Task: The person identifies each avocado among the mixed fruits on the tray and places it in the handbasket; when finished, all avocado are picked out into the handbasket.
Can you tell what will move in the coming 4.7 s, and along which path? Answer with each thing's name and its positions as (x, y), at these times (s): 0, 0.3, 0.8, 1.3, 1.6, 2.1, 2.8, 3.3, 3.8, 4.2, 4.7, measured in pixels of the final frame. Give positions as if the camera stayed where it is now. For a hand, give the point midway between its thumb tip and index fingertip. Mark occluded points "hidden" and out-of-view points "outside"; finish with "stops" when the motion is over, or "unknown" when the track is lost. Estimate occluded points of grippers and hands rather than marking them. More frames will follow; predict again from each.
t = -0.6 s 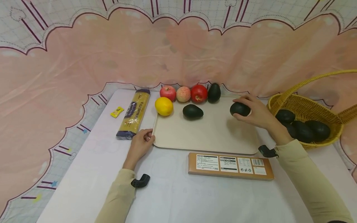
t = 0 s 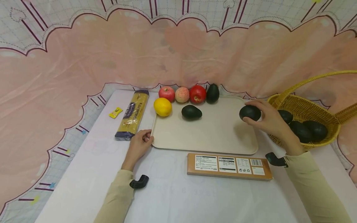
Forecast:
dark green avocado: (250, 113) (258, 114) (275, 115) (287, 116) (296, 114) (303, 111) (308, 114) (304, 116) stops
right hand: (241, 113) (249, 113) (267, 113) (280, 112) (291, 109) (297, 104) (300, 109) (295, 112) stops

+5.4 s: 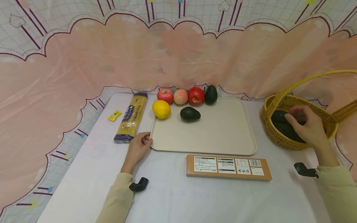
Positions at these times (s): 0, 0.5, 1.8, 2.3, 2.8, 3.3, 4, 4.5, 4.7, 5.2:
dark green avocado: (190, 115) (190, 115) (190, 115) (190, 115) (190, 115) (190, 115) (187, 113) (192, 108) (198, 107) (207, 106)
right hand: (284, 114) (270, 118) (231, 117) (216, 114) (200, 114) (188, 111) (180, 116) (186, 109) (190, 108) (200, 107)

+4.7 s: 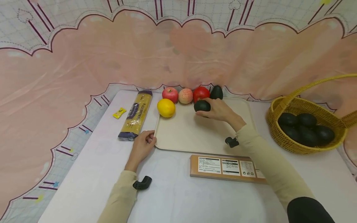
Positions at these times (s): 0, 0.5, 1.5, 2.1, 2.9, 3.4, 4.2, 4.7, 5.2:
dark green avocado: (203, 107) (213, 107) (236, 110) (252, 113) (271, 122) (290, 124) (301, 113) (297, 107) (295, 105)
right hand: (195, 108) (206, 107) (228, 106) (243, 108) (262, 119) (282, 119) (294, 107) (288, 105) (285, 104)

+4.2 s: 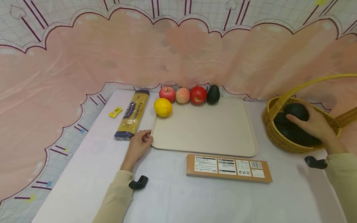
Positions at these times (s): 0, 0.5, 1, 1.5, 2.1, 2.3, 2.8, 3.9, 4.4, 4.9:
dark green avocado: (296, 113) (293, 107) (290, 105) (287, 104) (285, 106) (286, 106) (285, 110) stops
right hand: (290, 107) (284, 105) (281, 104) (276, 103) (274, 105) (276, 105) (283, 105) (287, 108) (275, 111) (259, 111)

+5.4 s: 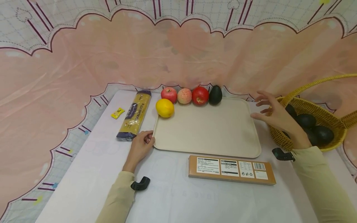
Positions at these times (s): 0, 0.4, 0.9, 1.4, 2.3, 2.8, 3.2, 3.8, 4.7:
dark green avocado: (215, 95) (215, 95) (215, 95) (215, 95) (216, 95) (217, 95) (222, 95) (228, 94) (236, 101)
right hand: (251, 104) (247, 100) (232, 99) (223, 96) (213, 93) (214, 92) (216, 93) (222, 92) (229, 100)

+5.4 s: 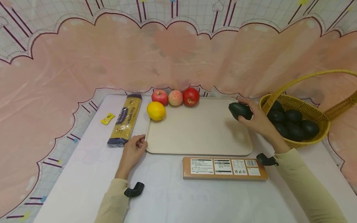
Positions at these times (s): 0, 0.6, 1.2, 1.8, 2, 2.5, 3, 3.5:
dark green avocado: (241, 111) (258, 123) (279, 124) (289, 129) (292, 131) (297, 133) (299, 133) (300, 132)
right hand: (234, 109) (253, 122) (276, 124) (286, 128) (288, 129) (286, 129) (290, 128) (292, 127)

